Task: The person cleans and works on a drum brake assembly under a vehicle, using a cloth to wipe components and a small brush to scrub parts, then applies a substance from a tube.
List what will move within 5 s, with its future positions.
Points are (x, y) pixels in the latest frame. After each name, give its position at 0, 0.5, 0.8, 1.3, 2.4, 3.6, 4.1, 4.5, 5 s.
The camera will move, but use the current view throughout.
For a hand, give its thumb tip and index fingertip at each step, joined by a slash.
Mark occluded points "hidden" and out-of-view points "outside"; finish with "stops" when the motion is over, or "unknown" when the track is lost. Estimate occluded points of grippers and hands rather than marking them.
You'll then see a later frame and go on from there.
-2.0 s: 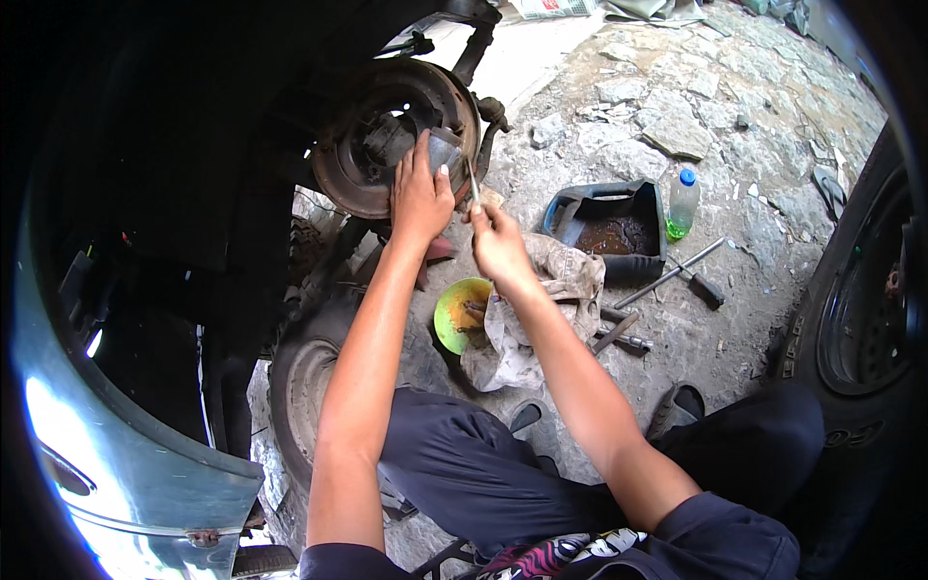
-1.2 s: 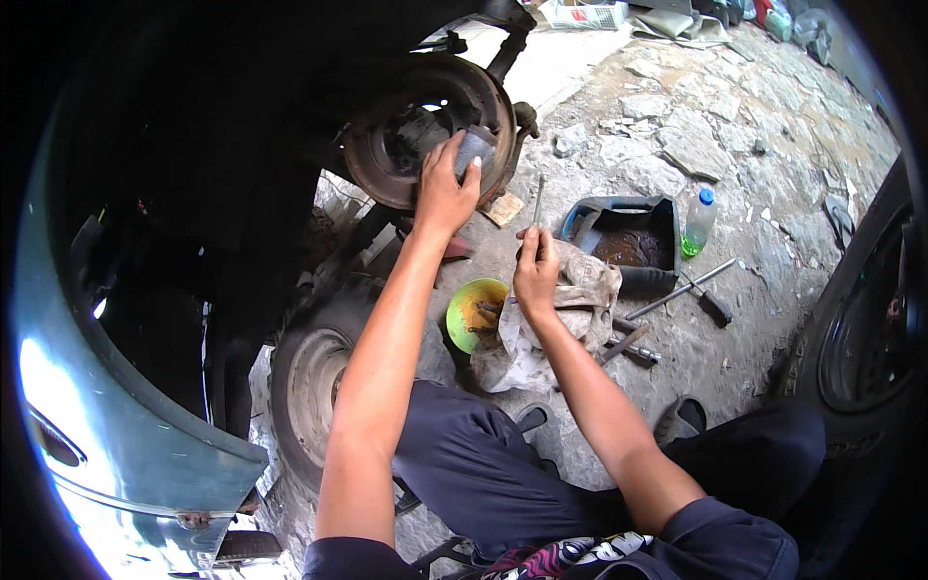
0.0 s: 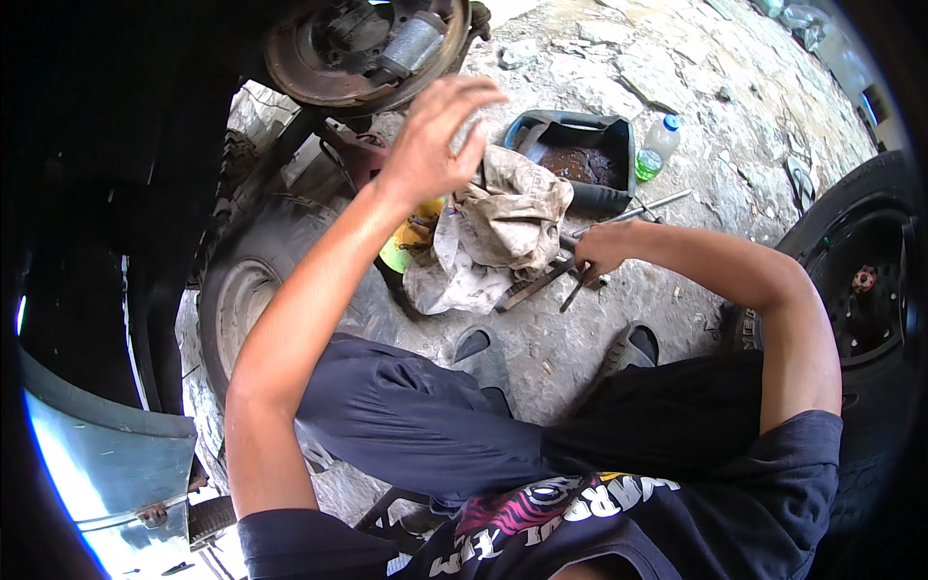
dirty beige cloth rag: (496, 229) (496, 229) (496, 229) (496, 229) (492, 220) (472, 112) (462, 176) (469, 153) (458, 94)
small white tube-like piece: hidden (493, 188) (445, 82) (247, 80) hidden hidden hidden hidden hidden
left hand: (478, 130)/(497, 96) (492, 203)/(501, 182) (430, 82)/(423, 103) (264, 72)/(242, 86) (305, 84)/(269, 96) (413, 71)/(391, 43) (408, 65)/(389, 40) (465, 121)/(458, 104) (408, 75)/(394, 50)
right hand: (586, 286)/(587, 270) (575, 288)/(570, 270) (556, 296)/(547, 273) (524, 263)/(541, 259) (477, 136)/(489, 149) (459, 13)/(475, 12) (433, 97)/(440, 104) (477, 62)/(468, 84) (456, 60)/(495, 22)

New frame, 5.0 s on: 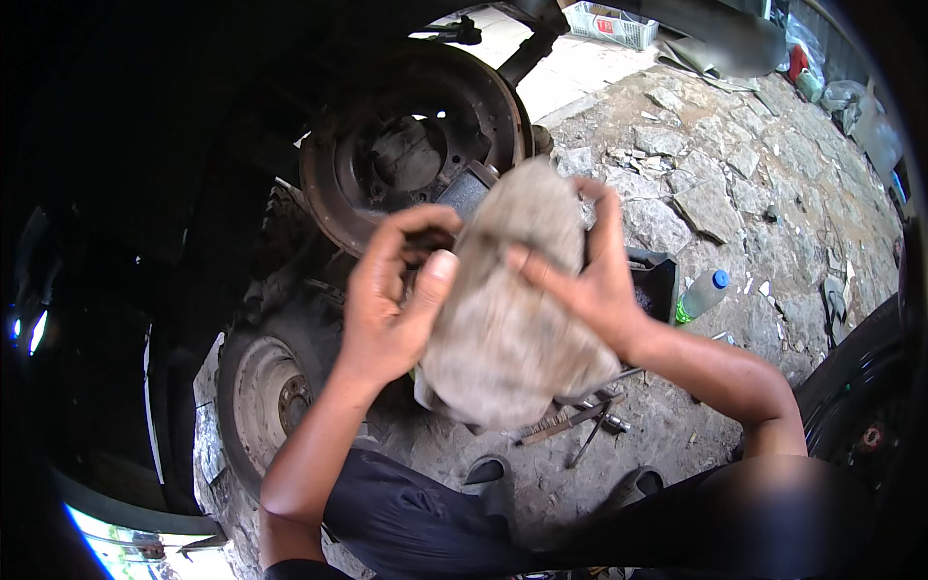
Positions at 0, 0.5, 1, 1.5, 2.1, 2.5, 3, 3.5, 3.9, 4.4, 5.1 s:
thin metal file: (587, 441) (587, 441) (587, 441) (587, 441) (587, 441) (587, 441) (596, 438) (629, 412) (678, 259) (574, 212) (555, 188)
dirty beige cloth rag: (510, 297) (522, 250) (479, 363) (523, 384) (485, 435) (500, 430) (514, 434) (532, 432) stops
left hand: (458, 266)/(444, 220) (450, 245)/(438, 193) (442, 224)/(439, 199) (518, 380)/(515, 289) (492, 408)/(509, 350) (496, 411)/(519, 361) (512, 403)/(530, 355) (485, 286)/(542, 327) (509, 293)/(537, 314) (488, 188)/(481, 139) (490, 186)/(483, 144)
right hand: (514, 248)/(562, 184) (535, 173)/(555, 155) (482, 326)/(485, 298) (524, 300)/(532, 298) (562, 335)/(568, 331) (613, 412)/(612, 394) (620, 428)/(613, 424) (651, 390)/(654, 378) (671, 248)/(664, 236) (604, 260)/(586, 206) (551, 241)/(549, 180)

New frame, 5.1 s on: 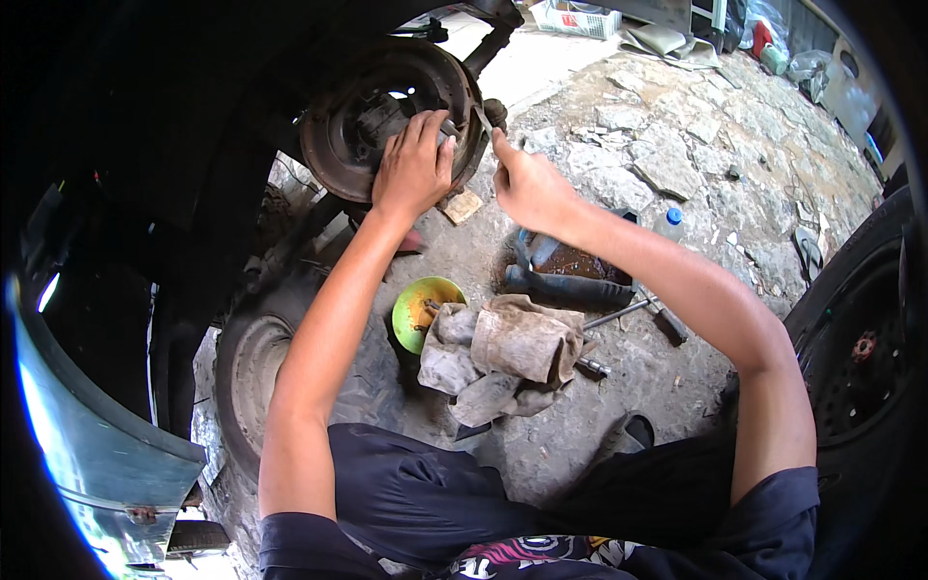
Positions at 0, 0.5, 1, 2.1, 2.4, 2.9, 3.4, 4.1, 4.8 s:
thin metal file: (487, 125) (484, 133) (486, 109) (477, 118) (487, 108) (478, 157) (481, 181) (505, 170) (505, 150)
right hand: (499, 180)/(494, 135) (501, 184)/(496, 142) (497, 155)/(495, 116) (493, 172)/(494, 132) (498, 159)/(493, 115) (495, 203)/(486, 159) (500, 230)/(490, 187) (510, 193)/(516, 183) (508, 176)/(501, 148)

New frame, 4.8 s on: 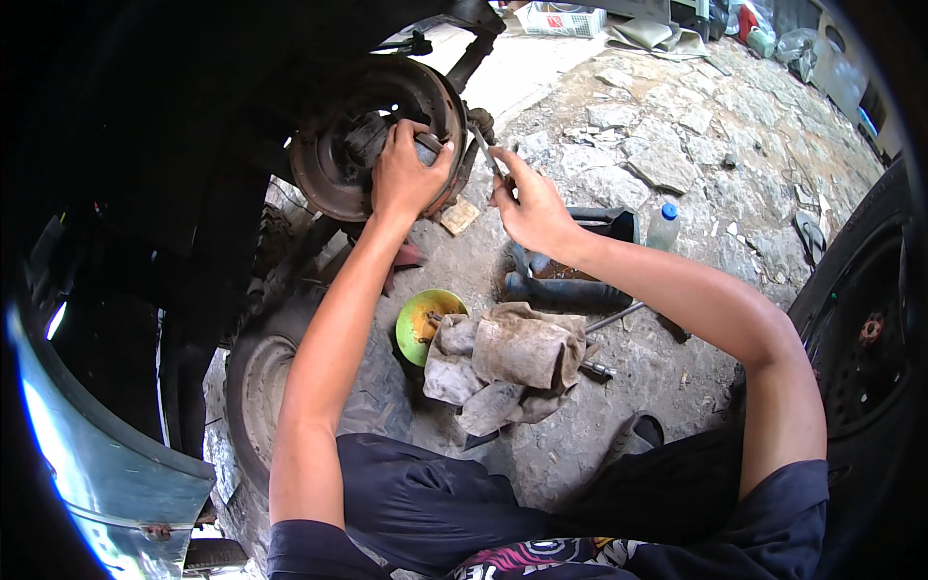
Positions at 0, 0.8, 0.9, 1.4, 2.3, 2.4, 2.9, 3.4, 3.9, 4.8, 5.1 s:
thin metal file: (490, 159) (494, 142) (494, 136) (532, 102) (489, 112) (489, 122) (486, 120) (475, 116) (463, 114) (461, 110) (465, 125)
right hand: (500, 184)/(491, 156) (482, 163)/(489, 157) (486, 147)/(494, 145) (515, 91)/(529, 111) (490, 115)/(481, 106) (498, 129)/(489, 119) (497, 129)/(487, 115) (491, 144)/(485, 120) (482, 156)/(475, 125) (480, 158)/(479, 129) (477, 179)/(476, 153)

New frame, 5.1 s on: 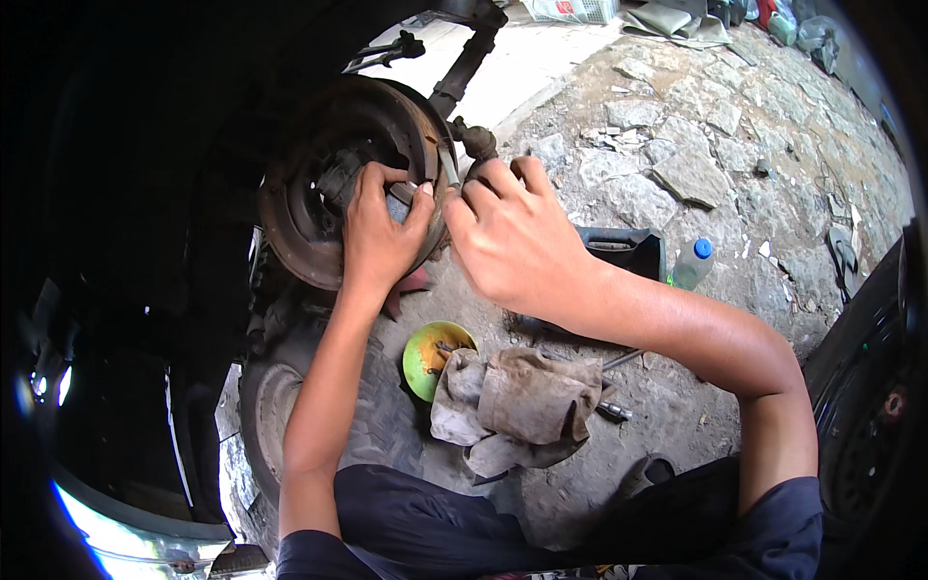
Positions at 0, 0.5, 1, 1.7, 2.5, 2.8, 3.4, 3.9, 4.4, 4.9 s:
thin metal file: (450, 170) (453, 171) (456, 201) (453, 161) (449, 180) (453, 203) (454, 198) (450, 184) (447, 163) (451, 159)
right hand: (469, 243)/(467, 205) (485, 239)/(474, 196) (483, 274)/(469, 228) (477, 233)/(473, 207) (460, 231)/(467, 196) (476, 262)/(462, 213) (473, 262)/(462, 218) (463, 253)/(465, 220) (461, 233)/(456, 193) (472, 212)/(454, 165)

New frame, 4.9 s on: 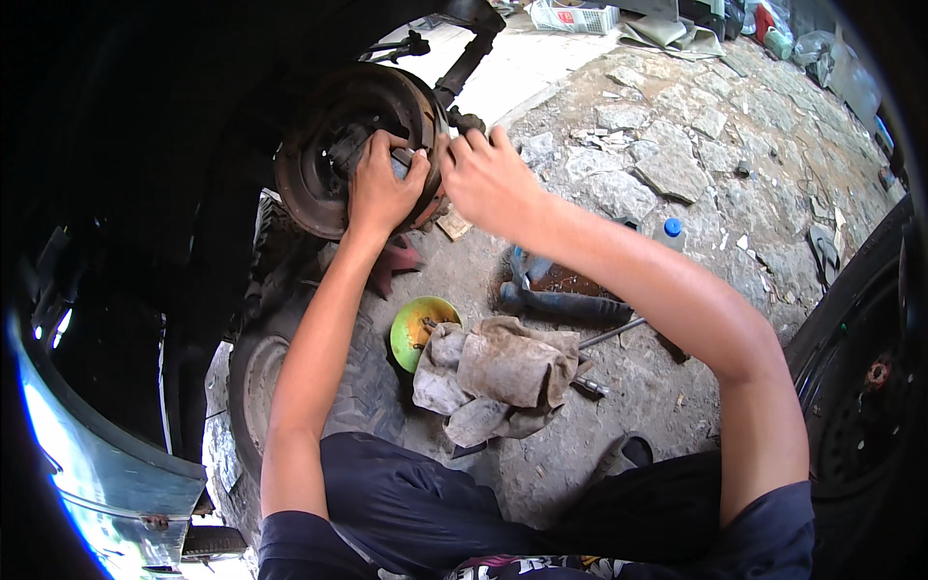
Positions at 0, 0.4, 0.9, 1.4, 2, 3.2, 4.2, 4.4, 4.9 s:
thin metal file: (445, 133) (446, 153) (443, 158) (442, 152) (444, 129) (446, 186) (446, 176) (446, 150) (442, 159)
right hand: (460, 178)/(448, 139) (470, 199)/(455, 162) (451, 213)/(449, 175) (451, 205)/(450, 170) (463, 174)/(448, 134) (458, 242)/(453, 201) (459, 229)/(457, 189) (459, 201)/(450, 161) (455, 206)/(447, 166)

